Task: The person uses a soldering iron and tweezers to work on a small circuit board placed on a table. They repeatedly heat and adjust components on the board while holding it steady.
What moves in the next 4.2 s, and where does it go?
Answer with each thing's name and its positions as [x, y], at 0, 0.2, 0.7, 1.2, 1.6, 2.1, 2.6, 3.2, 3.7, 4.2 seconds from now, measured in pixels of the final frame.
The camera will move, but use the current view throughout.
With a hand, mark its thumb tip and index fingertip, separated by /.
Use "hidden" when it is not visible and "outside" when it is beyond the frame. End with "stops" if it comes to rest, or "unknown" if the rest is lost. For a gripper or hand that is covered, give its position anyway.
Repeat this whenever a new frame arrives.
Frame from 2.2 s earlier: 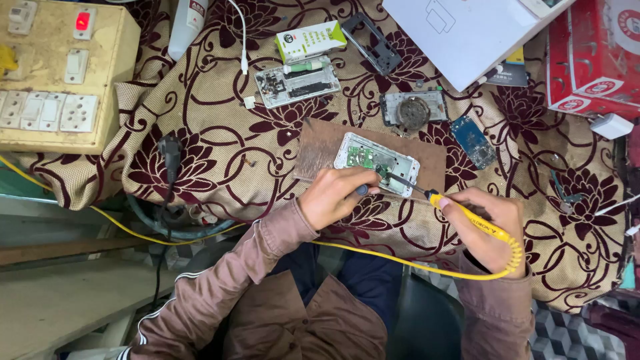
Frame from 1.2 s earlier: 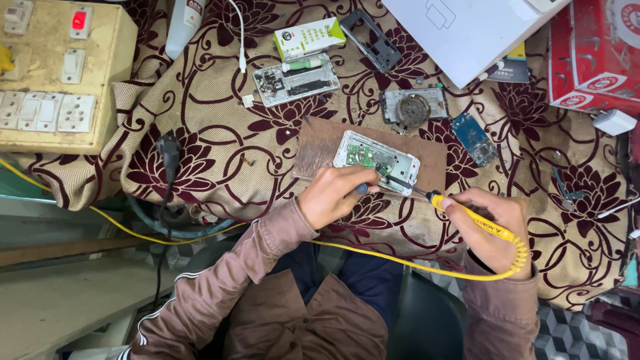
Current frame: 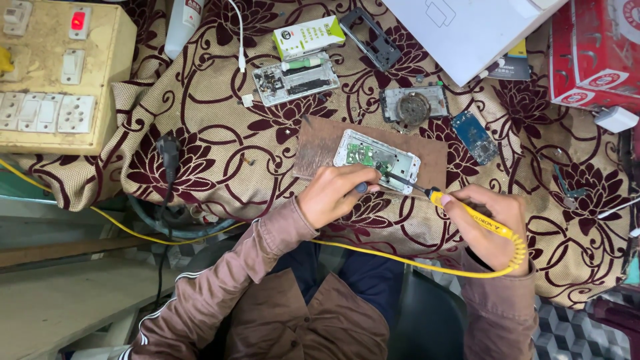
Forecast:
yellow soldering iron: [458, 208] [461, 208] [460, 210] [462, 204] [437, 202] [426, 198] [418, 201] [409, 205] [404, 206] [407, 211]
blue-handled tweezers: [360, 188] [360, 188] [360, 188] [341, 167] [335, 156] stops
left hand: [362, 190]/[375, 178] [360, 192]/[375, 179] [360, 192]/[376, 179] [356, 168]/[357, 159] [345, 157]/[347, 148] stops
right hand: [448, 202]/[450, 203] [450, 200]/[451, 200] [448, 202]/[453, 206] [450, 196]/[448, 194] [424, 194]/[426, 191] [407, 202]/[411, 182] [408, 204]/[410, 185] [400, 203]/[403, 197] [394, 206]/[398, 193] [398, 210]/[402, 200]

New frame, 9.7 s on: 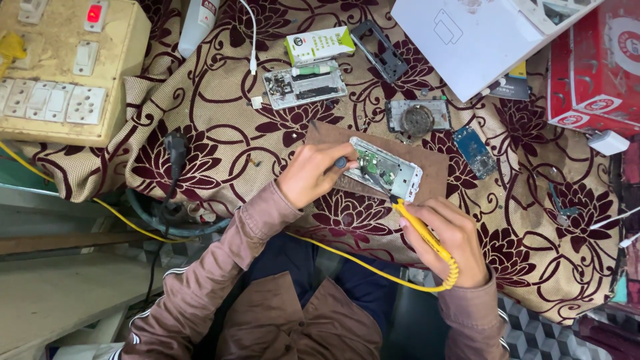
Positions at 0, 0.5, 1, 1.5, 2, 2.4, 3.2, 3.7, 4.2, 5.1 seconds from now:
yellow soldering iron: [414, 221] [458, 223] [455, 225] [453, 226] [452, 226] [455, 228] [455, 225] [460, 220] [467, 217] [461, 217]
blue-handled tweezers: [339, 163] [349, 176] [371, 204] [367, 203] stops
left hand: [352, 166]/[352, 156] [356, 175]/[365, 167] [371, 204]/[388, 190] [366, 205]/[384, 190] [367, 204]/[385, 189] [368, 205]/[384, 190] [366, 202]/[382, 187] [365, 203]/[382, 187] [364, 200]/[383, 187] [359, 201]/[382, 184]
right hand: [404, 222]/[406, 207] [448, 222]/[452, 209] [443, 224]/[448, 211] [442, 227]/[447, 214] [443, 229]/[447, 214] [443, 227]/[447, 216] [445, 222]/[447, 217] [448, 218]/[449, 225] [457, 211]/[453, 213] [451, 210]/[451, 209]

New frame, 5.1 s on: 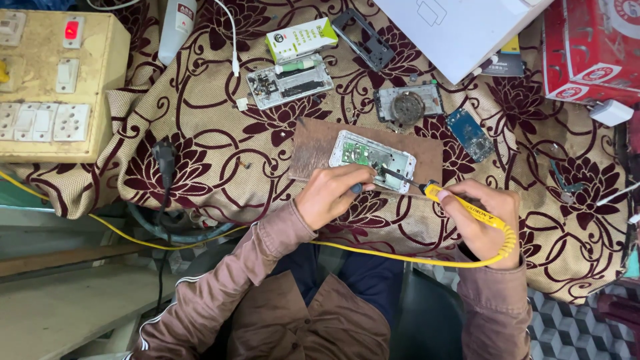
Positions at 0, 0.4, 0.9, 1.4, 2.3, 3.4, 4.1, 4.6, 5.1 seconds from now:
blue-handled tweezers: [355, 189] [356, 187] [354, 187] [354, 187] [356, 187] [355, 187] [333, 168] [328, 162] [327, 162]
left hand: [350, 191]/[371, 173] [350, 190]/[371, 173] [353, 189]/[370, 172] [353, 188]/[370, 173] [354, 191]/[370, 174] [355, 189]/[371, 174] [342, 167]/[348, 157] [339, 161]/[341, 152] [340, 161]/[340, 153]
right hand: [444, 195]/[444, 193] [444, 196]/[446, 194] [436, 208]/[437, 199] [438, 214]/[439, 198] [437, 208]/[438, 197] [440, 196]/[440, 197] [443, 195]/[444, 195] [449, 192]/[448, 188] [433, 195]/[436, 191]

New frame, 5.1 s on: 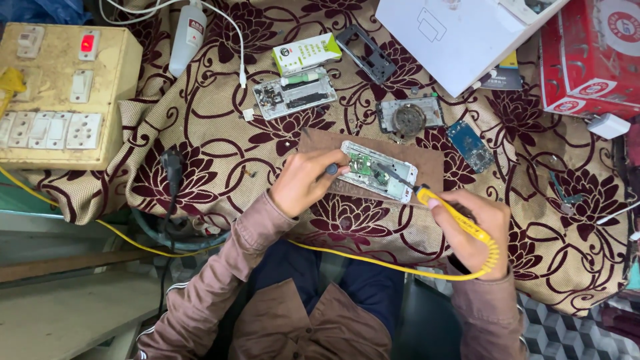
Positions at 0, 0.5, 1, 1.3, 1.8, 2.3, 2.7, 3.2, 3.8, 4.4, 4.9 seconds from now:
yellow soldering iron: [444, 208] [427, 205] [421, 210] [421, 211] [429, 207] [435, 204] [434, 206] stops
right hand: [435, 204]/[437, 199] [418, 200]/[420, 196] [409, 209]/[413, 196] [413, 207]/[417, 202] [424, 200]/[421, 202] [427, 200]/[424, 204] [424, 201]/[421, 202] [420, 203]/[420, 206] [418, 205]/[418, 204] [418, 206]/[417, 202] [419, 206]/[417, 199]

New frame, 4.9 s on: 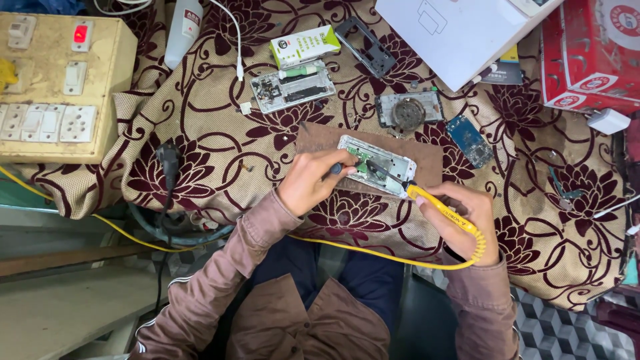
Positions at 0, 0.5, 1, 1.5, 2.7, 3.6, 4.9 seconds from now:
yellow soldering iron: [433, 203] [439, 199] [462, 204] [457, 202] [453, 201] [452, 201] [476, 200]
blue-handled tweezers: [336, 169] [337, 169] [350, 184] [353, 190] [352, 189] [329, 165] [328, 165]
left hand: [353, 170]/[353, 160] [353, 170]/[353, 160] [370, 186]/[369, 175] [368, 192]/[372, 180] [371, 192]/[373, 178] [349, 164]/[346, 154] [350, 163]/[348, 153]
right hand: [420, 201]/[418, 193] [428, 200]/[427, 200] [453, 204]/[449, 199] [445, 204]/[445, 203] [444, 198]/[440, 199] [442, 198]/[441, 197] [465, 196]/[462, 193]

